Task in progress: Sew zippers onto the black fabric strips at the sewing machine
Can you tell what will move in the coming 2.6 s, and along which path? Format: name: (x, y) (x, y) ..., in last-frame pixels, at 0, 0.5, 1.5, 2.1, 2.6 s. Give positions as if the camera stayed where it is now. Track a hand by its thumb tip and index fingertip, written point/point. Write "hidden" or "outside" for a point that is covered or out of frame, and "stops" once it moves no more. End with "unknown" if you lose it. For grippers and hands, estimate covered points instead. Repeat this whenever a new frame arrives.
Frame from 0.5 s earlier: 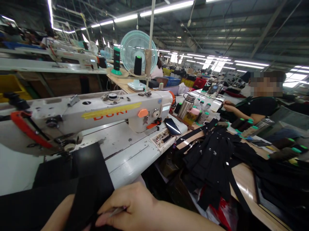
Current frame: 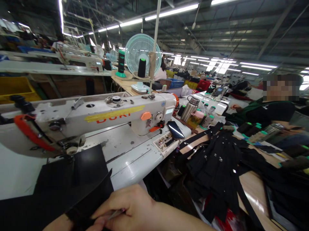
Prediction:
black fabric strip with zipper and silver pulls: (43, 202) (12, 222) (5, 229) outside outside
plain black fabric strip: hidden (79, 196) (91, 191) (60, 199) (53, 197)
small metal thread snips: (113, 214) (127, 186) (116, 193) (125, 192) (106, 208)
right hand: (96, 230)/(89, 222) (121, 191)/(123, 184) (119, 193)/(119, 195) (106, 196)/(123, 201) (84, 215)/(105, 213)

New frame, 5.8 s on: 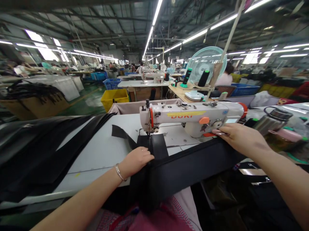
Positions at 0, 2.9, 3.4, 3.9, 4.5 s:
black fabric strip with zipper and silver pulls: (186, 168) hidden (175, 191) (131, 184) (117, 162)
small metal thread snips: (220, 133) hidden (194, 159) (170, 192) (146, 154)
left hand: (149, 158)/(154, 159) (68, 214)/(69, 204) (105, 228)/outside (104, 159)/(119, 149) (120, 166)/(121, 151)

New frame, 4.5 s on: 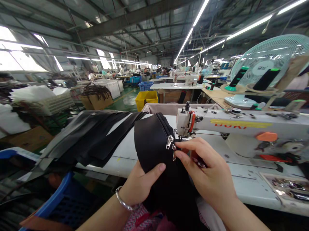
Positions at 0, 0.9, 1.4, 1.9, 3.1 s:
black fabric strip with zipper and silver pulls: (162, 160) (166, 166) (167, 169) (165, 168) (161, 164)
small metal thread snips: (199, 162) (204, 160) (234, 163) (214, 172) (203, 197)
left hand: (162, 166)/(162, 150) (166, 175)/(166, 156) (166, 174)/(168, 160) (163, 175)/(164, 159) (168, 174)/(164, 156)
right hand: (182, 155)/(179, 150) (189, 152)/(190, 157) (209, 156)/(207, 163) (195, 169)/(197, 172) (189, 183)/(185, 178)

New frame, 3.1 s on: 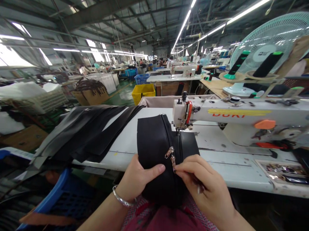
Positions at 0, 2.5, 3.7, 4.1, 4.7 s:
black fabric strip with zipper and silver pulls: (157, 157) (131, 135) stops
black fabric zipper panel: (187, 145) (181, 158) (185, 165) (184, 163) (183, 156)
left hand: (164, 166)/(160, 148) (163, 178)/(164, 180) (164, 173)/(184, 162) (170, 178)/(184, 159) (170, 161)/(182, 148)
right hand: (185, 174)/(181, 170) (194, 179)/(189, 175) unknown

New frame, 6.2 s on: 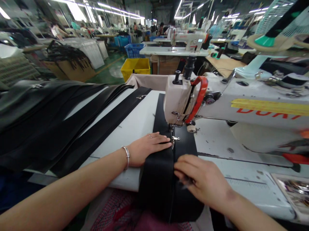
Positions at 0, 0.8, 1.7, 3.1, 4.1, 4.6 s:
black fabric zipper panel: (171, 167) (173, 169) (173, 162) (175, 143) (163, 119) (163, 121)
small metal thread snips: (186, 184) hidden (180, 154) (186, 196) (177, 148) (176, 143)
left hand: (159, 160)/(173, 145) (155, 169)/(177, 158) (157, 172)/(175, 153) (165, 172)/(174, 153) (168, 146)/(172, 137) (167, 142)/(172, 134)
right hand: (179, 173)/(173, 169) (178, 134)/(181, 135) (178, 148)/(173, 144) (184, 180)/(173, 174) (178, 145)/(173, 137) (177, 141)/(173, 134)

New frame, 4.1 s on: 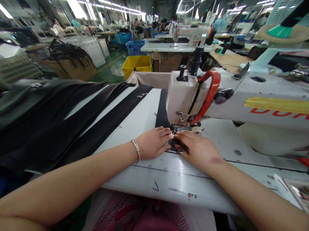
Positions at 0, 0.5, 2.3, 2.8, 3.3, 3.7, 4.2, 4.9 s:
black fabric strip with zipper and silver pulls: (109, 123) (109, 123) (195, 164) (192, 167) (190, 184) (192, 186) stops
black fabric zipper panel: (165, 119) (166, 121) (161, 111) stops
plain black fabric strip: hidden hidden (70, 118) (76, 124) (119, 164) (134, 163) (161, 176) (159, 176)
small metal thread snips: (180, 150) (179, 144) hidden (187, 172) (184, 163) (183, 158) (185, 160) (185, 164)
left hand: (171, 148)/(174, 138) (170, 143)/(174, 135) (99, 139)/(106, 133) (86, 124)/(82, 124) (105, 192)/(125, 178) (137, 132)/(145, 124) (160, 156)/(177, 148) (160, 158)/(177, 146)
right hand: (181, 146)/(176, 138) (180, 142)/(175, 134) (186, 191)/(174, 172) (181, 174)/(181, 155) (182, 162)/(182, 145) (182, 156)/(176, 144) (184, 154)/(178, 145) (185, 155)/(178, 145)

